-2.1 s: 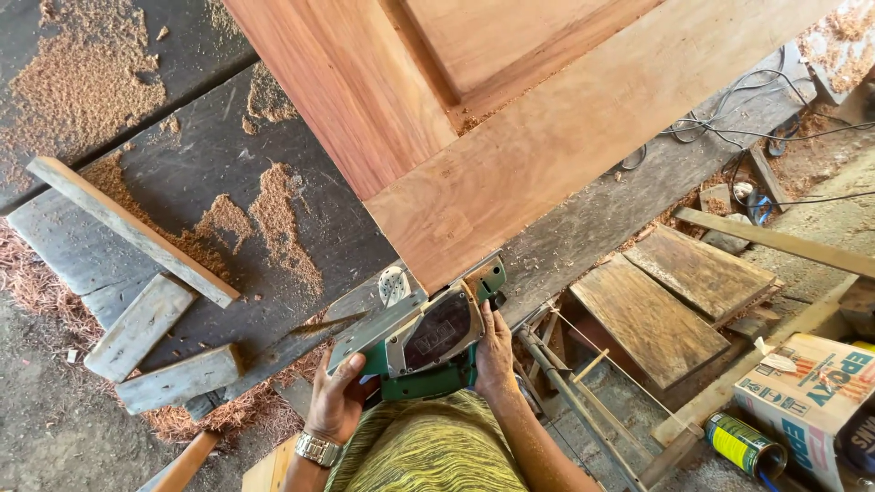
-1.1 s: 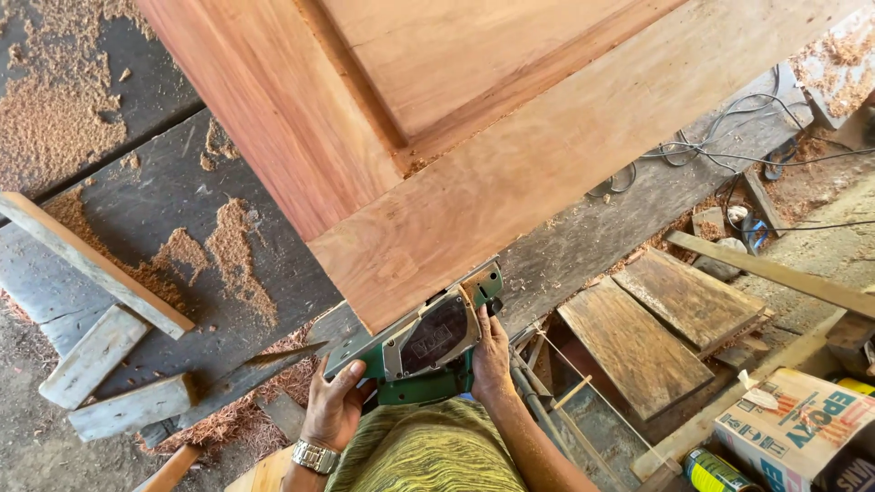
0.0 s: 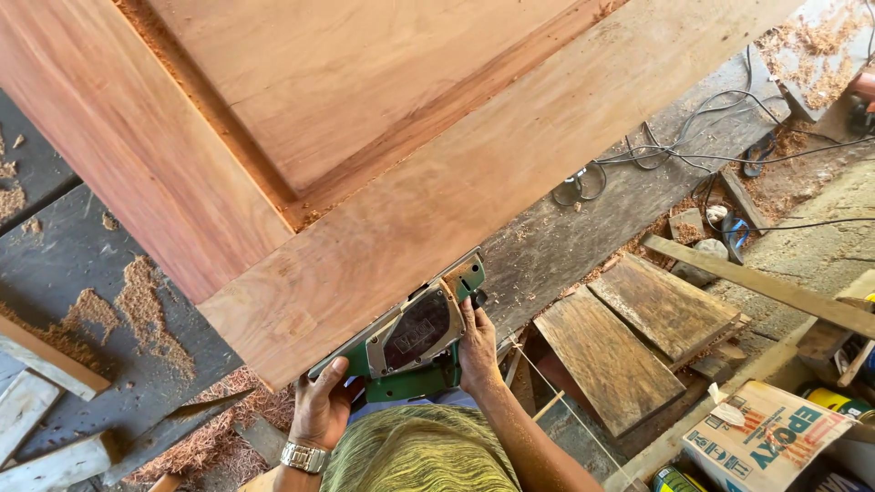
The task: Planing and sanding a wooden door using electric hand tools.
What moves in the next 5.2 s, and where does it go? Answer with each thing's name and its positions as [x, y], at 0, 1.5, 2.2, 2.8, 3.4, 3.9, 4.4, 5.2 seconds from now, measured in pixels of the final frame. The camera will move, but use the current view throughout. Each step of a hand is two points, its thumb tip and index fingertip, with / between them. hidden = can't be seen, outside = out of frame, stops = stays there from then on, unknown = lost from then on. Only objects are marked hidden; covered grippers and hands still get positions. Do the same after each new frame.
green electric hand planer: [413, 338] [464, 270] [504, 239] [531, 208] [561, 188] [587, 164] [606, 152] [649, 120]
left hand: [340, 366]/[324, 342] [397, 287]/[391, 277] [443, 248]/[444, 249] [478, 209]/[467, 210] [509, 191]/[494, 196] [549, 159]/[523, 162] [565, 150]/[540, 153] [612, 116]/[582, 123]
right hand: [470, 301]/[450, 304] [519, 236]/[501, 240] [554, 209]/[535, 215] [576, 183]/[557, 193] [605, 161]/[583, 171] [628, 142]/[605, 152] [647, 123]/[626, 137] [688, 96]/[664, 105]

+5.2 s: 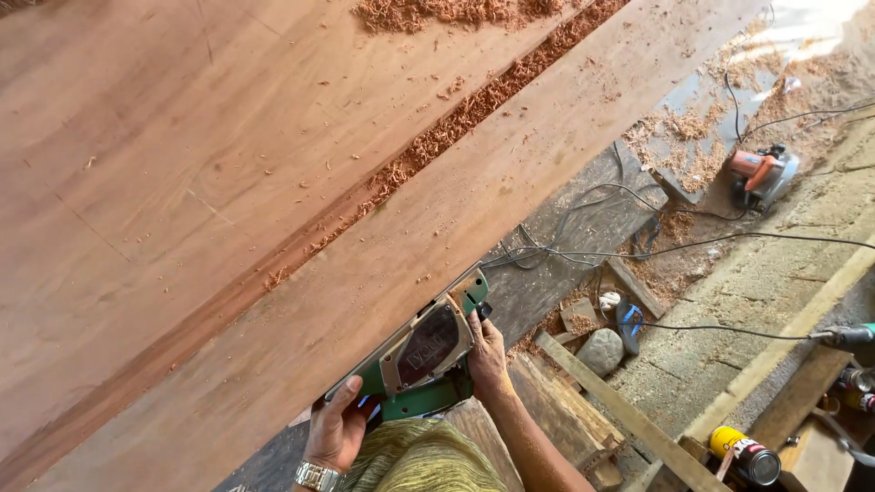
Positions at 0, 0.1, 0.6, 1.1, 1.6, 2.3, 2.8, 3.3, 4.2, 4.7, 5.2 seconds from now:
green electric hand planer: [421, 354] [429, 346] [466, 315] [488, 300] [516, 269] [543, 236] [562, 223] [593, 198] [627, 168] [641, 151] [650, 140]
left hand: [353, 381]/[342, 363] [364, 372]/[359, 358] [406, 340]/[400, 326] [431, 321]/[426, 310] [462, 290]/[447, 279] [491, 252]/[478, 249] [513, 236]/[491, 232] [541, 216]/[523, 215] [583, 180]/[558, 183] [601, 158]/[571, 159] [609, 149]/[580, 155]
right hand: [473, 313]/[458, 312] [481, 308]/[465, 309] [518, 279]/[500, 287] [537, 265]/[520, 275] [561, 236]/[542, 242] [588, 202]/[568, 208] [603, 189]/[581, 191] [635, 162]/[612, 164] [665, 137]/[644, 142] [675, 123]/[654, 128] [685, 112]/[667, 118]

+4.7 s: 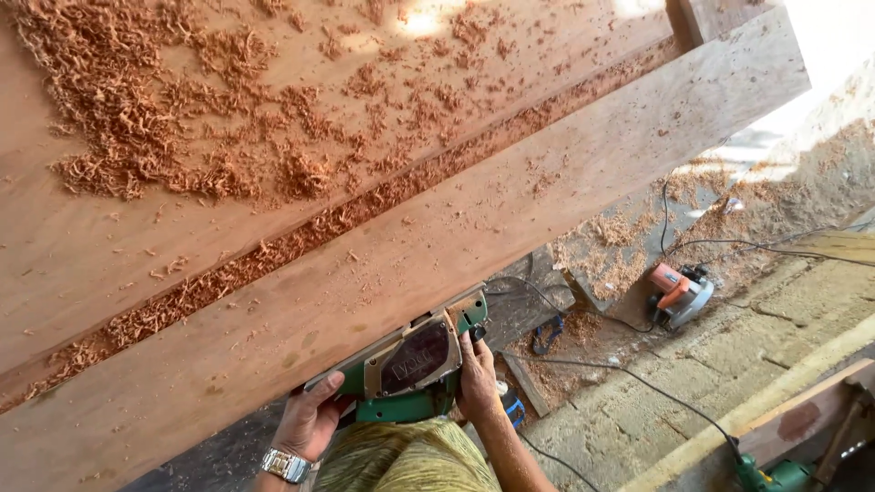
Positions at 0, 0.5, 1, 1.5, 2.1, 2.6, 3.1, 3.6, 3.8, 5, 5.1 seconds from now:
green electric hand planer: [409, 364] [428, 350] [458, 331] [477, 326] [491, 317] [492, 315] [494, 307] [507, 300] [510, 297] [564, 264] [571, 262]
left hand: [335, 378]/[325, 354] [357, 363]/[347, 344] [388, 341]/[381, 327] [411, 332]/[397, 317] [429, 329]/[415, 313] [430, 323]/[416, 312] [430, 314]/[420, 307] [452, 305]/[435, 293] [455, 302]/[437, 285] [518, 263]/[484, 256] [531, 259]/[497, 250]
right hand: [466, 335]/[452, 326] [485, 321]/[471, 317] [517, 304]/[500, 298] [534, 296]/[517, 293] [548, 288]/[527, 282] [551, 286]/[533, 279] [554, 278]/[537, 272] [565, 274]/[547, 272] [570, 273]/[552, 269] [622, 238]/[603, 237] [624, 237]/[605, 237]

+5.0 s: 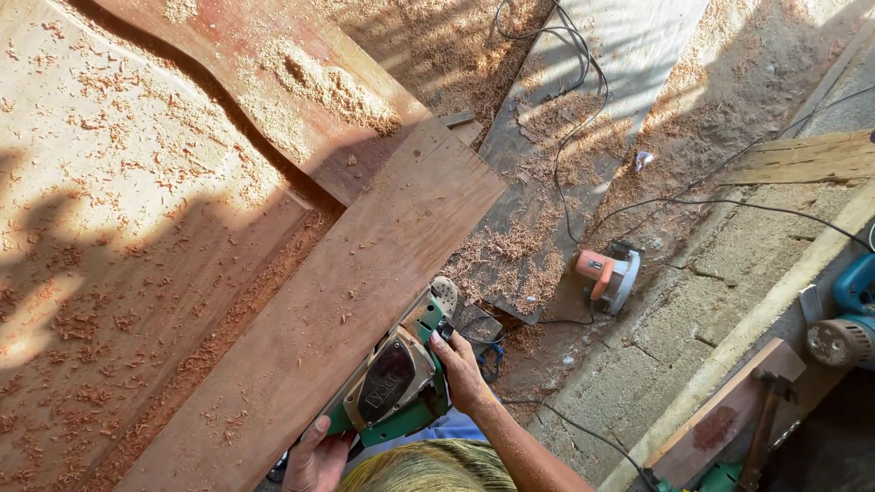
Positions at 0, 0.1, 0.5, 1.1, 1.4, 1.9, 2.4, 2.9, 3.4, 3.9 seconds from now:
green electric hand planer: [387, 383] [390, 381] [413, 356] [440, 326] [446, 309] [461, 272] [466, 247] [474, 235] [489, 218] [526, 223]
left hand: [325, 416]/[318, 392] [328, 414]/[322, 386] [355, 391]/[346, 366] [383, 359]/[374, 339] [391, 341]/[380, 324] [406, 300]/[396, 287] [407, 276]/[400, 266] [416, 266]/[412, 257] [433, 251]/[424, 243] [463, 248]/[457, 245]
right hand: [435, 334]/[423, 332] [439, 331]/[427, 329] [463, 308]/[448, 303] [487, 277]/[472, 280] [492, 263]/[477, 266] [507, 223]/[490, 227] [510, 203]/[494, 209] [516, 188]/[500, 196] [530, 172]/[513, 182] [573, 184]/[547, 196]

